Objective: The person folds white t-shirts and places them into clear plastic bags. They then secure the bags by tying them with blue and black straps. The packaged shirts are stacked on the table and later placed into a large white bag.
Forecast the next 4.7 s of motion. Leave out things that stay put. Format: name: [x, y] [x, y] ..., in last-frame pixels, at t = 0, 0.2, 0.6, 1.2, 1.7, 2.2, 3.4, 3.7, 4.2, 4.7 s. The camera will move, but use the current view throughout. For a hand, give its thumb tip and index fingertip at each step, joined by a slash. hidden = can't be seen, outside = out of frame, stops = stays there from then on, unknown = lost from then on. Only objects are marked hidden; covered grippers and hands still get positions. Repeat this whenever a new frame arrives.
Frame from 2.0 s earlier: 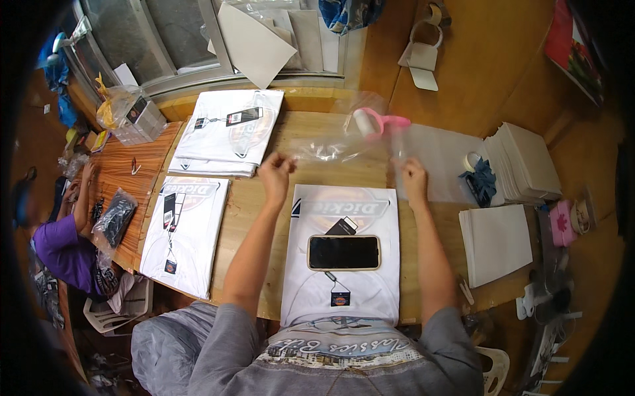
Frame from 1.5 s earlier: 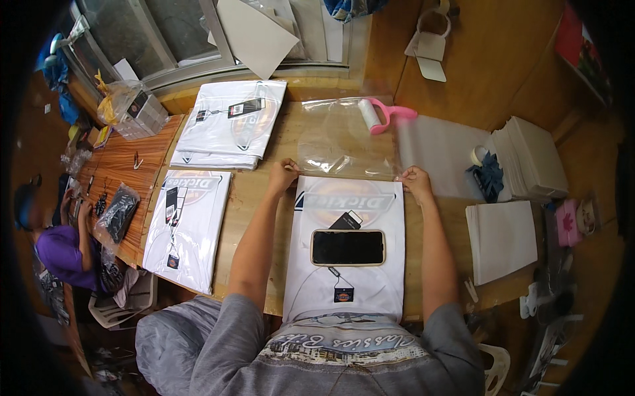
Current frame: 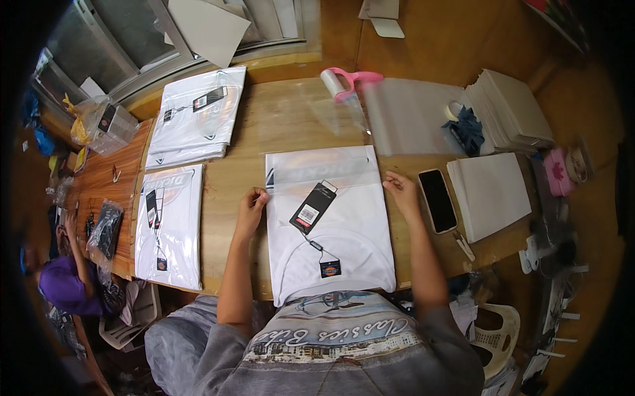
clear plastic bag: [317, 139] [318, 154] [327, 233] [307, 230] [309, 206] [325, 174] [328, 184] [326, 185] [328, 186] [323, 191]
folded white t-shirt: [328, 223] [328, 223] [328, 223] [307, 231] [309, 204] [326, 172] [327, 182] [327, 182] [327, 182] [323, 189]
left hand: [265, 194]/[266, 197] [264, 198]/[265, 204] [277, 311]/[275, 315] [318, 207]/[326, 193] [279, 129]/[289, 106] [262, 218]/[269, 214] [285, 260]/[268, 233] [274, 266]/[268, 245] [274, 271]/[275, 264] [264, 238]/[262, 243]
right hand: [384, 184]/[386, 177] [382, 188]/[382, 186] [397, 304]/[397, 304] [406, 274]/[408, 259] [393, 181]/[391, 161] [422, 187]/[419, 194] [298, 285]/[302, 279] [462, 301]/[464, 297] [407, 252]/[395, 241] [395, 228]/[392, 232]

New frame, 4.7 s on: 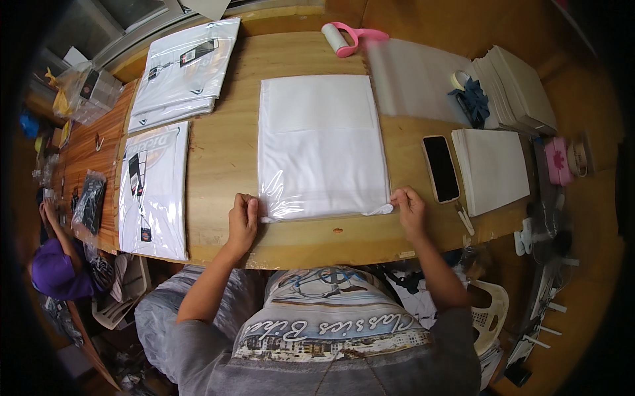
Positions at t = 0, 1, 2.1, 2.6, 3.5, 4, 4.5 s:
clear plastic bag: [321, 148] [322, 141] [311, 168] [316, 164] [350, 164] [300, 115] [304, 160]
folded white t-shirt: [321, 147] [321, 142] [312, 168] [317, 164] [350, 164] [301, 114] [304, 160]
stack of bagged white t-shirts: [184, 74] [184, 74] [184, 74] [184, 74] [181, 72] [278, 180] [302, 173]
left hand: [255, 200]/[253, 205] [279, 216]/[279, 191] [313, 142]/[300, 119] [313, 143]/[301, 119] [167, 91]/[150, 110] [234, 174]/[222, 162] [260, 174]/[250, 162]
right hand: [396, 193]/[393, 197] [370, 212]/[382, 190] [324, 127]/[335, 105] [327, 127]/[337, 108] [408, 167]/[411, 141] [407, 111]/[402, 80] [352, 156]/[359, 134]

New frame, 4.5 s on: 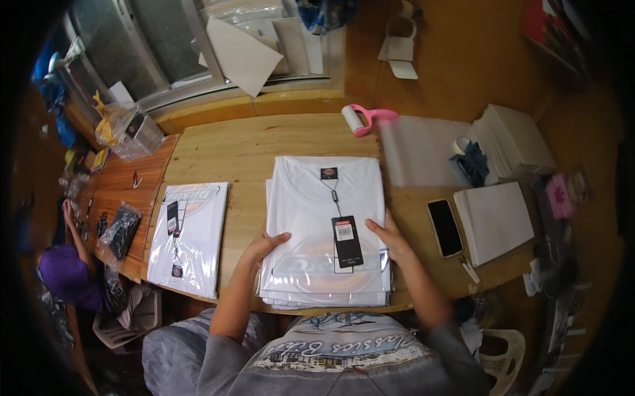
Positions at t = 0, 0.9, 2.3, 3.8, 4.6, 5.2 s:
clear plastic bag: [326, 226] [329, 221] [334, 244] stops
folded white t-shirt: [326, 226] [329, 221] [334, 244] stops
stack of bagged white t-shirts: [324, 236] [331, 196] [334, 245] stops
bunch of blue fabric straps: [471, 164] [471, 164] [397, 160] [454, 192] stops
blue fabric strap: hidden hidden [352, 192] [277, 220] [319, 172] [262, 257]
left hand: [290, 235]/[280, 225] [283, 242]/[271, 226] [320, 189]/[319, 192] [231, 247]/[239, 218] [258, 177]/[262, 178] [255, 271]/[254, 275]
right hand: [367, 222]/[372, 204] [384, 234]/[396, 206] [385, 203]/[381, 192] [332, 203]/[329, 208] [374, 164]/[371, 167] [414, 234]/[410, 237]

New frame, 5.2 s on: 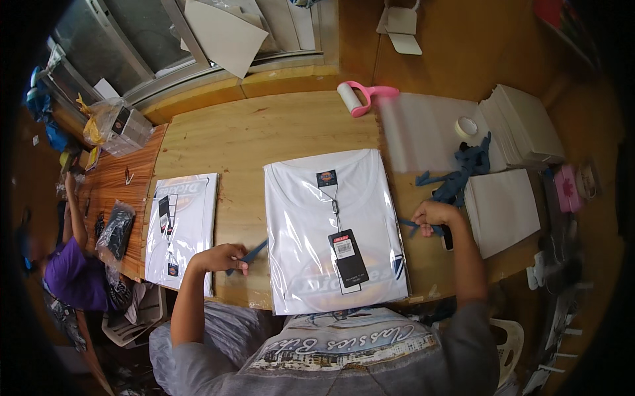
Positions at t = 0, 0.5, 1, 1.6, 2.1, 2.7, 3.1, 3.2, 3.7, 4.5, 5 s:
blue fabric strap: [256, 251] [254, 245] [333, 171] [320, 234] [371, 253] [375, 243] [380, 239] [385, 244] [370, 227] [321, 244] [326, 238]
left hand: [249, 267]/[249, 271] [227, 237]/[221, 218] [335, 216]/[349, 209] [378, 240]/[376, 239] [369, 247]/[374, 244] [363, 248]/[368, 246] [384, 223]/[377, 218] [385, 226]/[380, 222] [383, 239]/[379, 237] [380, 259]/[385, 255] [362, 256]/[372, 251]
right hand: [416, 221]/[412, 225] [431, 209]/[431, 214] [375, 220]/[374, 221] [386, 229]/[382, 224] [390, 256]/[384, 251] [402, 237]/[399, 233] [403, 249]/[402, 247] [405, 251]/[405, 254] [388, 241]/[386, 234] [386, 244]/[382, 237] [392, 230]/[392, 225]

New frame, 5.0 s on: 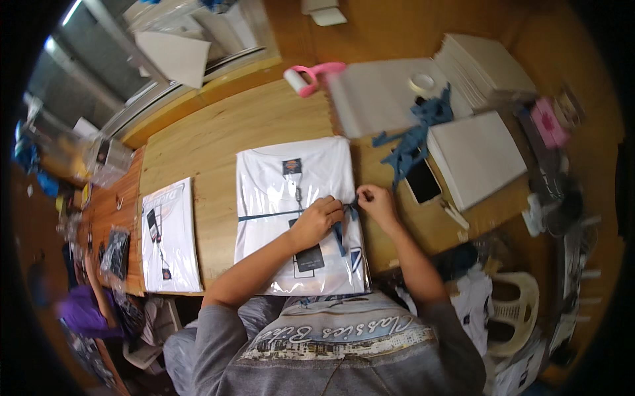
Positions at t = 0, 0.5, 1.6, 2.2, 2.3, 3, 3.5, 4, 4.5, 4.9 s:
clear plastic bag: [300, 216] [267, 210] [169, 147] stops
folded white t-shirt: [300, 216] [267, 210] [169, 147] stops
stack of bagged white t-shirts: [300, 218] [268, 212] [171, 148] stops
stack of bagged white t-shirts: [170, 236] [170, 238] [280, 218] [275, 227] stops
blue fabric strap: [293, 213] [262, 204] [163, 164] stops
blue fabric strap: hidden hidden [370, 145] [332, 176] [327, 182] [275, 148] [209, 248] [201, 196] [268, 232] [273, 229]
left hand: [331, 225]/[339, 218] [178, 260]/[164, 255] [283, 239]/[271, 213] [299, 235]/[299, 239] [314, 232]/[311, 235] [221, 161]/[225, 165] [194, 257]/[200, 261] [195, 206]/[197, 187] [322, 230]/[324, 223] [318, 224]/[322, 224]
right hand: [362, 196]/[361, 192] [300, 205]/[295, 195] [331, 143]/[333, 141] [376, 167]/[388, 143] [335, 214]/[333, 183] [332, 135]/[329, 141] [348, 214]/[349, 217] [331, 203]/[334, 207] [326, 226]/[331, 224] [338, 219]/[337, 215]

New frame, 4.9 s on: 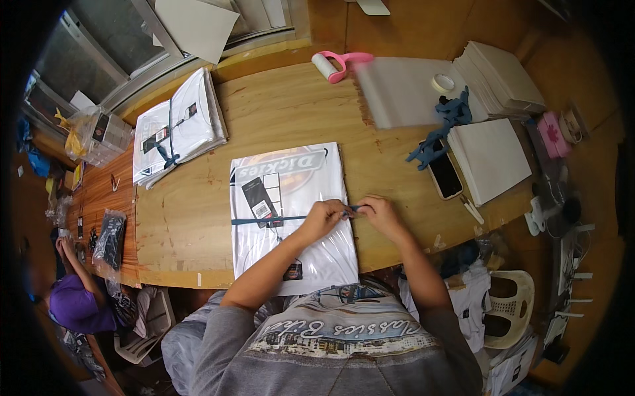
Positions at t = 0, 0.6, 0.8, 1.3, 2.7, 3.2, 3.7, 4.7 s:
left hand: [345, 214]/[348, 213] [344, 221]/[348, 217] [339, 225]/[343, 220] [361, 206]/[355, 203] [353, 217]/[350, 214] [355, 220]/[359, 218] [332, 217]/[333, 210] unknown
right hand: [363, 209]/[362, 205] [356, 206]/[348, 200] [358, 206]/[351, 203] [377, 211]/[376, 210] [368, 224]/[367, 223] [362, 208]/[357, 205] [367, 206]/[368, 204] [391, 280]/[402, 262]

